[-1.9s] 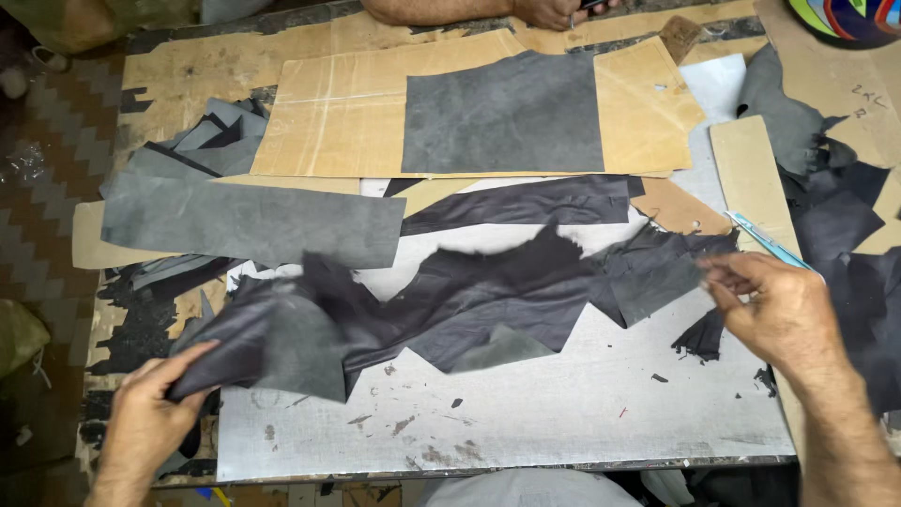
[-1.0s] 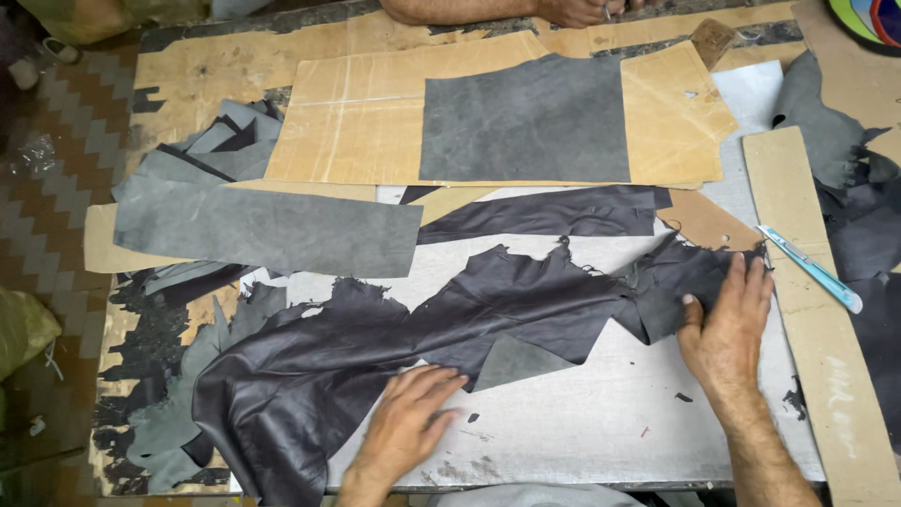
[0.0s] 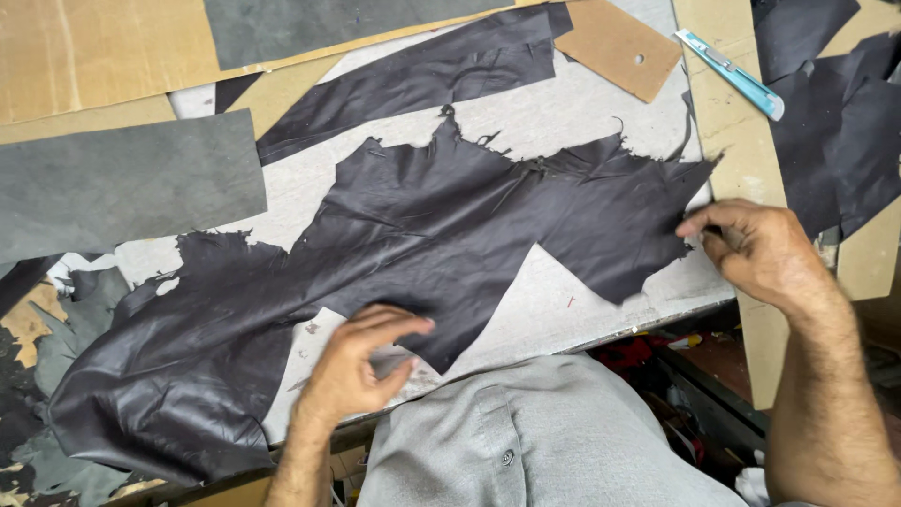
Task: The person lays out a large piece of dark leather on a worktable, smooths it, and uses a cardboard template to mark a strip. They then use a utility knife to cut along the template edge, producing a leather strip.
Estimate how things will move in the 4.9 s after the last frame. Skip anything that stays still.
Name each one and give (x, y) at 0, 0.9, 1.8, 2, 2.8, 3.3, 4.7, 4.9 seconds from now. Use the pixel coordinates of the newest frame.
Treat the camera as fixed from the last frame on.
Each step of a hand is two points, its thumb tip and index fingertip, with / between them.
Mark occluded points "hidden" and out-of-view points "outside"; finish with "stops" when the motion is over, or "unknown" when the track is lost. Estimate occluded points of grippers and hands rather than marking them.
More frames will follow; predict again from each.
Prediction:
large dark leather hide: (380, 253) (392, 252) (383, 234) (379, 254) (349, 310) (332, 315) (358, 307) (364, 307)
left hand: (417, 355)/(425, 322) (371, 205)/(326, 168) (315, 202)/(295, 200) (301, 235)/(283, 231) (238, 356)/(189, 348) (449, 273)/(399, 202) (336, 253)/(319, 255) (330, 262)/(313, 259)
right hand: (699, 244)/(683, 227) (663, 223)/(681, 204) (647, 225)/(683, 184) (645, 222)/(676, 169) (531, 211)/(564, 152) (522, 187)/(544, 186) (469, 308)/(504, 198) (386, 372)/(386, 246)

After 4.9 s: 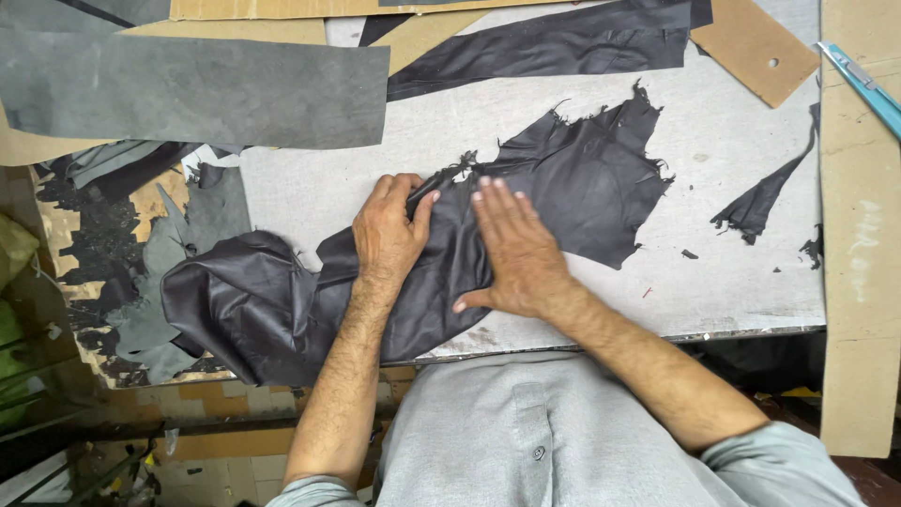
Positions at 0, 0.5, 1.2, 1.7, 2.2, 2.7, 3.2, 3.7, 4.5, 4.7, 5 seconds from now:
large dark leather hide: (434, 261) (438, 260) (436, 252) (447, 237) stops
large tan cardboard template: (352, 7) (352, 7) (352, 7) (352, 7) outside outside outside outside outside outside outside
left hand: (432, 197)/(417, 191) (429, 193)/(412, 188) (405, 215)/(389, 206) (446, 175)/(426, 143) (484, 23)/outside outside outside outside (484, 28)/outside (361, 117)/(340, 72) (325, 253)/(289, 210)
right hand: (457, 312)/(484, 194) (563, 252)/(631, 160) (635, 183)/(641, 152) (711, 172)/(739, 130) outside outside outside outside outside (610, 2)/outside (528, 142)/(513, 94)

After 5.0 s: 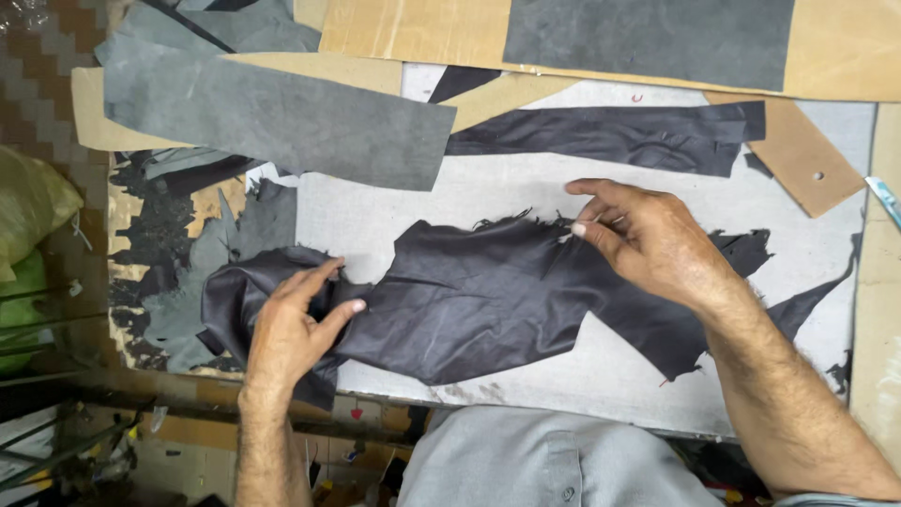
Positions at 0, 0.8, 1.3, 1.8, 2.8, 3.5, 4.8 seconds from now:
large dark leather hide: (472, 299) (494, 308) (522, 276) (508, 276) (564, 265) (539, 336) (571, 410)
left hand: (363, 298)/(337, 251) (435, 291)/(435, 283) (474, 242)/(459, 208) (302, 283)/(289, 276) (402, 300)/(387, 279) (428, 414)/(407, 367) (410, 334)/(416, 326)
right hand: (573, 238)/(567, 190) (680, 324)/(676, 313) (747, 342)/(753, 319) (713, 314)/(717, 297) (682, 317)/(712, 286) (633, 375)/(627, 353) (796, 365)/(827, 338)

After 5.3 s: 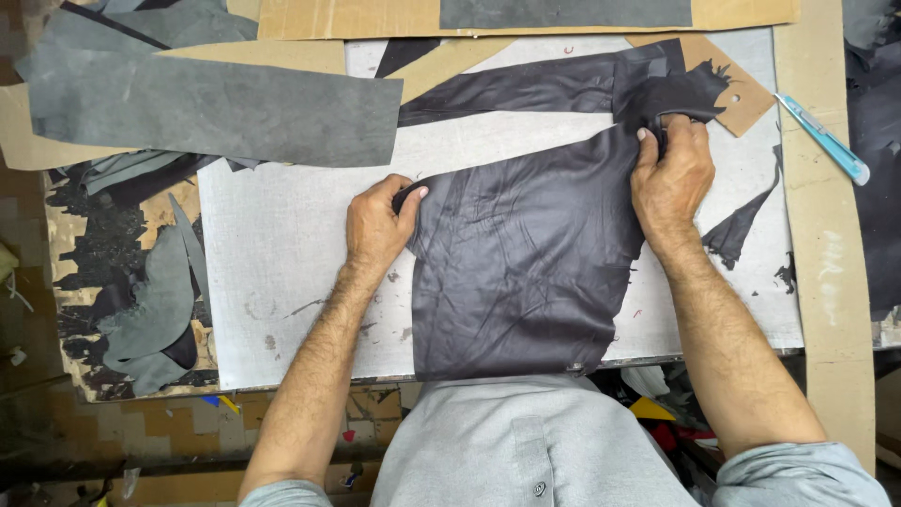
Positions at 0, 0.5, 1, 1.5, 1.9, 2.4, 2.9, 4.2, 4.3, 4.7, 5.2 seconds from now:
large dark leather hide: (524, 289) (521, 231) (530, 234) (525, 231) (499, 210) (484, 140) stops
large tan cardboard template: (535, 14) (535, 14) (535, 14) (535, 14) outside outside outside (531, 3) stops
grey rectangular leather panel: (566, 13) (566, 13) (566, 13) (566, 13) outside outside outside outside stops
short dark leather strip: (404, 55) (404, 55) (404, 55) (404, 55) (404, 55) (404, 55) outside (471, 265) (520, 247) (521, 183) (549, 240)
left hand: (422, 189)/(409, 188) (412, 179)/(398, 190) (413, 180)/(401, 187) (407, 176)/(398, 185) (404, 173)/(395, 182) (400, 115)/(378, 94) (388, 6)/outside (424, 239)/(455, 236) (450, 267)/(457, 244) (415, 196)/(409, 177) (456, 263)/(449, 238)
right hand: (645, 135)/(661, 126) (649, 129)/(667, 131) (459, 305)/(477, 216) (435, 279)/(466, 186) (543, 47)/outside outside outside (540, 256)/(533, 240) (576, 222)/(570, 200) (605, 156)/(609, 130) (639, 200)/(628, 176)

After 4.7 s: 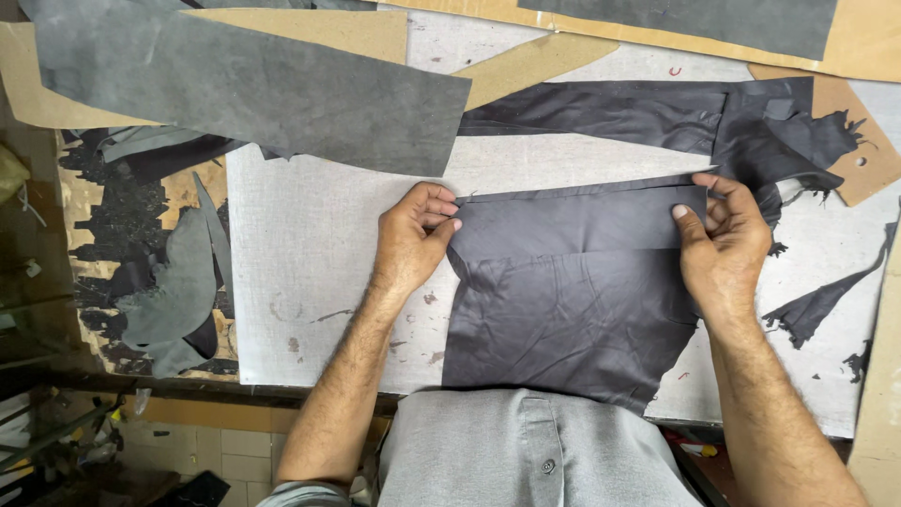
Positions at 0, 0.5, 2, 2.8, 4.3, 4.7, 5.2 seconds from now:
large dark leather hide: (570, 296) (570, 296) (561, 316) (552, 328) (584, 391) outside (568, 323)
short dark leather strip: (577, 223) (598, 291) (599, 293) (602, 287) (556, 74) stops
left hand: (458, 220)/(454, 199) (494, 303)/(489, 271) (494, 194)/(481, 210) (494, 184)/(479, 193) (437, 401)/(441, 387) (258, 409)/(252, 393) (311, 276)/(234, 262)
right hand: (681, 212)/(694, 184) (707, 264)/(700, 234) (690, 252)/(701, 237) (687, 248)/(698, 236) (627, 219)/(637, 206) (802, 294)/(790, 265) (793, 290)/(812, 268)

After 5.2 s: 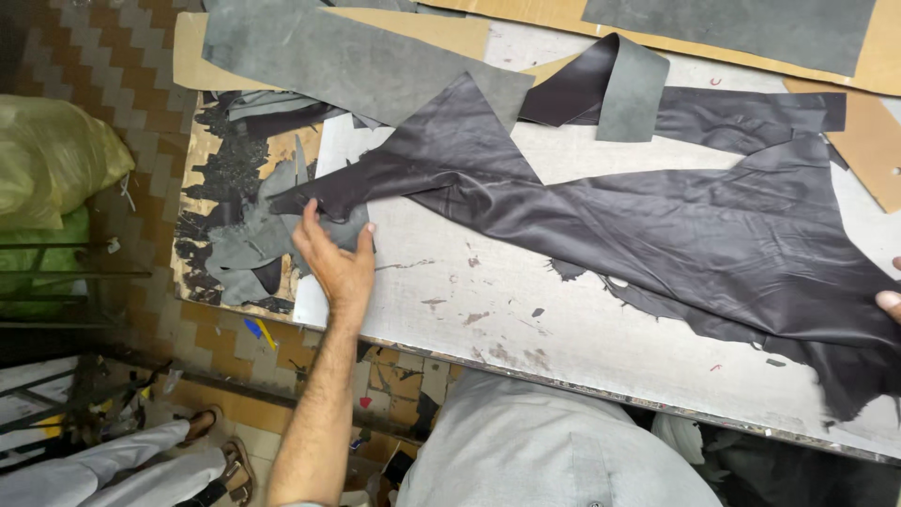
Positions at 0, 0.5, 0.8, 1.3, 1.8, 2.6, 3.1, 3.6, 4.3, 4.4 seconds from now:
large dark leather hide: (605, 232) (615, 233) (642, 207) (667, 255) (667, 264) (595, 213) (587, 215) (593, 217) (596, 229) (591, 233)
left hand: (371, 227)/(311, 200) (417, 204)/(388, 193) (406, 199)/(351, 182) (444, 202)/(358, 172) (414, 178)/(386, 122) (358, 160)/(310, 140) (393, 188)/(343, 151) (394, 184)/(343, 158) (385, 192)/(374, 161) (376, 199)/(370, 170)
right hand: (838, 307)/(858, 289) (879, 345)/(882, 314) (897, 347)/outside outside outside (834, 327)/(847, 311) (837, 328)/(856, 332) (707, 348)/(726, 328) (713, 347)/(708, 338) (715, 356)/(716, 347)

